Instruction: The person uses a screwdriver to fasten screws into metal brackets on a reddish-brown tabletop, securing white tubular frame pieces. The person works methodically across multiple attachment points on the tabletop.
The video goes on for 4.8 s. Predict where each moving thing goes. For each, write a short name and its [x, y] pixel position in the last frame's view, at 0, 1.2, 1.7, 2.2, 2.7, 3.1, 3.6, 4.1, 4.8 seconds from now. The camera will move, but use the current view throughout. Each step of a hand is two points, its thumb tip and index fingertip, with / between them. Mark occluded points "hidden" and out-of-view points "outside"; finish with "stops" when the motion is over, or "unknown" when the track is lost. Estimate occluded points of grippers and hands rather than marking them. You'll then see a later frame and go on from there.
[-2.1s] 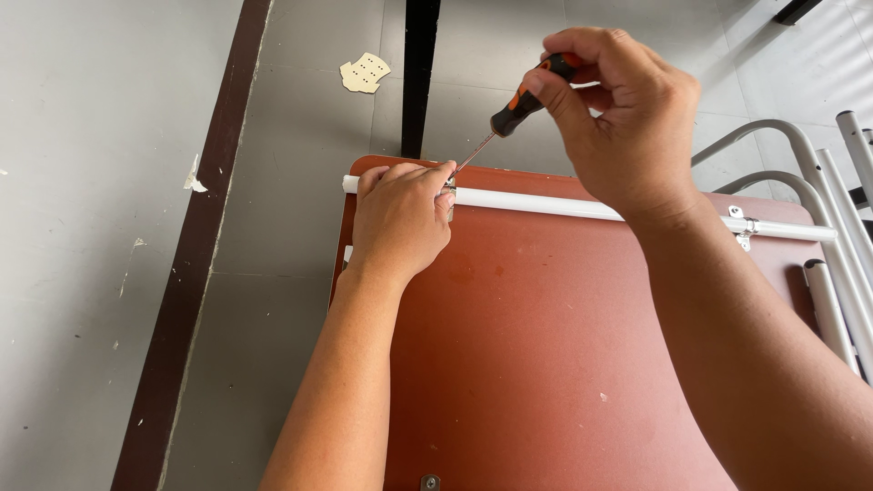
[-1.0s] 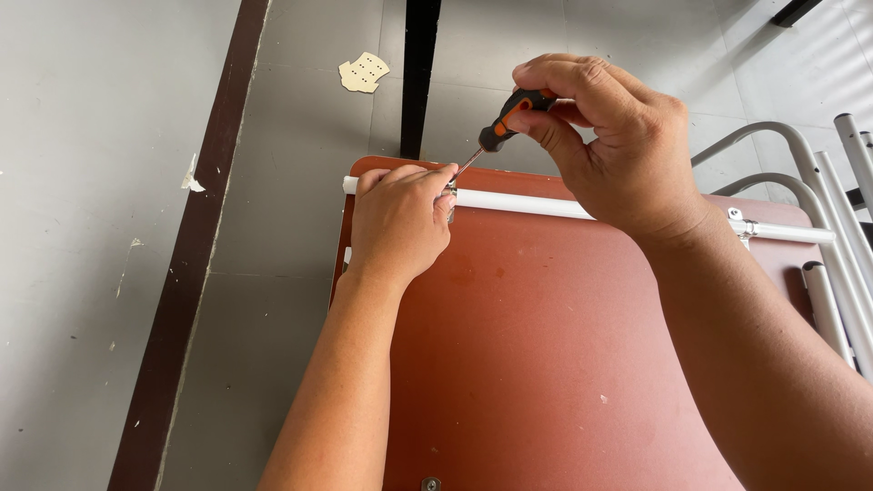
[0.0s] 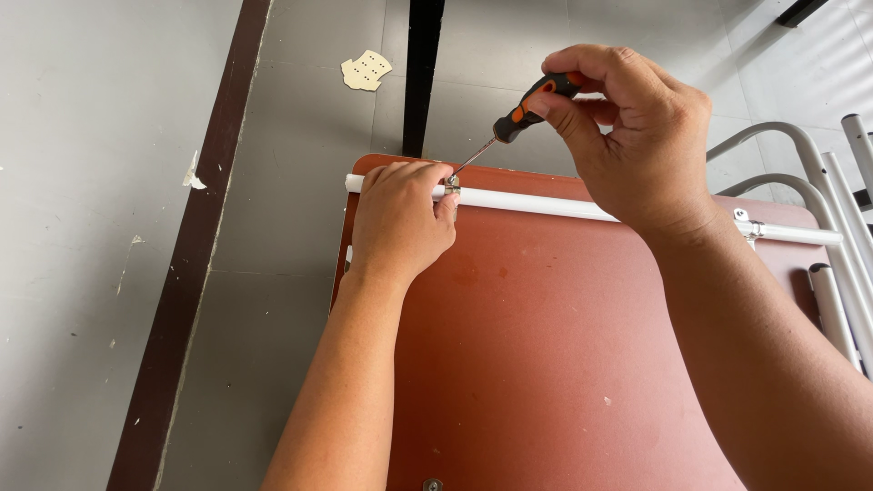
black and orange screwdriver: [520, 116] [478, 113] [472, 117] [477, 117] [480, 119] [494, 112] [485, 117] [479, 119] [473, 119]
left hand: [453, 194]/[449, 177] [452, 196]/[452, 152] [439, 179]/[452, 139] [438, 197]/[457, 140] [442, 195]/[459, 142] [446, 200]/[460, 156] [440, 203]/[454, 134] [443, 208]/[459, 151] [447, 207]/[458, 154]
right hand: [542, 99]/[559, 71] [444, 77]/[493, 66] [445, 69]/[487, 71] [478, 89]/[489, 73] [476, 97]/[474, 83] [494, 99]/[496, 74] [469, 98]/[507, 84] [457, 95]/[485, 69] [470, 115]/[484, 82]

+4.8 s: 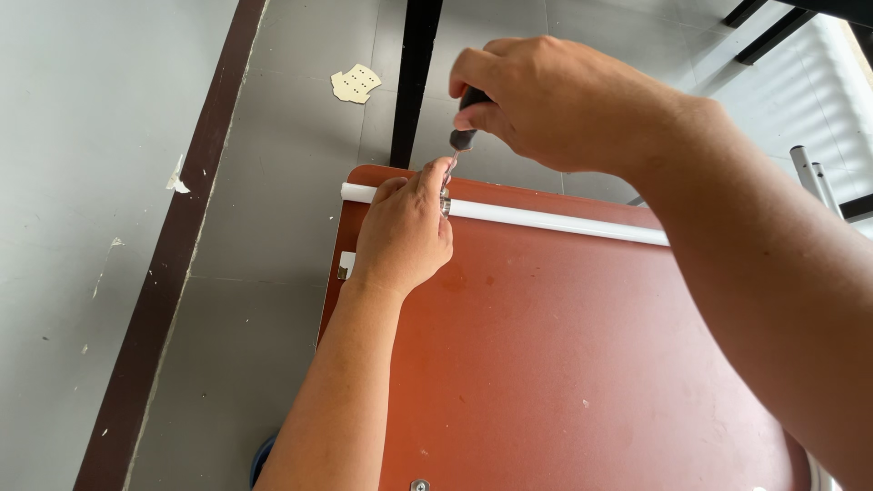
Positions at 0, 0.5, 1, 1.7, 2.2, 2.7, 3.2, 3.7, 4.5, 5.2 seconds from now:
black and orange screwdriver: [465, 130] [478, 127] [476, 131] [485, 123] [678, 179] outside [797, 348] [679, 236] [641, 238] [641, 201]
white L-shaped tube: [798, 246] [798, 246] [798, 246] [798, 246] [798, 246] [798, 246] [798, 246] [798, 246] outside outside
reddish-brown tabletop with white frame: [547, 356] [547, 356] [547, 356] [547, 356] [547, 356] [547, 356] [547, 356] [547, 356] [517, 360] [511, 349]
left hand: [437, 214]/[448, 163] [438, 215]/[446, 160] [433, 210]/[446, 162] [434, 211]/[444, 154] [518, 235]/[540, 170] [670, 447]/[682, 438] [827, 314]/[790, 296] [690, 251]/[679, 253] [654, 265]/[629, 216] [653, 257]/[609, 213]
right hand: [462, 126]/[476, 95] [480, 142]/[499, 104] [493, 154]/[502, 122] [487, 147]/[513, 122] [690, 203]/[707, 188] outside [799, 356]/[807, 336] [747, 378]/[754, 358] [734, 374]/[738, 366] [768, 360]/[776, 353]

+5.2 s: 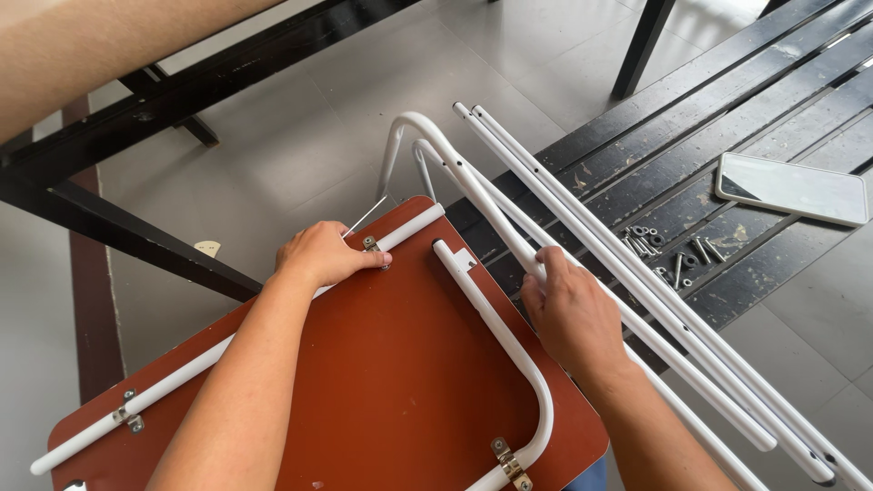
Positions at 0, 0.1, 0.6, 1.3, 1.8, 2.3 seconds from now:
black and orange screwdriver: [351, 229] [340, 222] [307, 210] [322, 210] [326, 214] [331, 231]
white L-shaped tube: [543, 277] [533, 264] [534, 255] [589, 217] [463, 270] [522, 347]
reddish-brown tabletop with white frame: [330, 419] [326, 417] [314, 416] [331, 399] [330, 409] [341, 428]
left hand: [387, 266]/[350, 248] [380, 263]/[337, 237] [360, 259]/[307, 225] [368, 259]/[318, 225] [373, 263]/[325, 228] [380, 281]/[331, 246]
right hand: [528, 281]/[543, 264] [524, 271]/[537, 247] [533, 262]/[530, 207] [585, 217]/[586, 180] [491, 266]/[491, 236] [495, 332]/[513, 317]

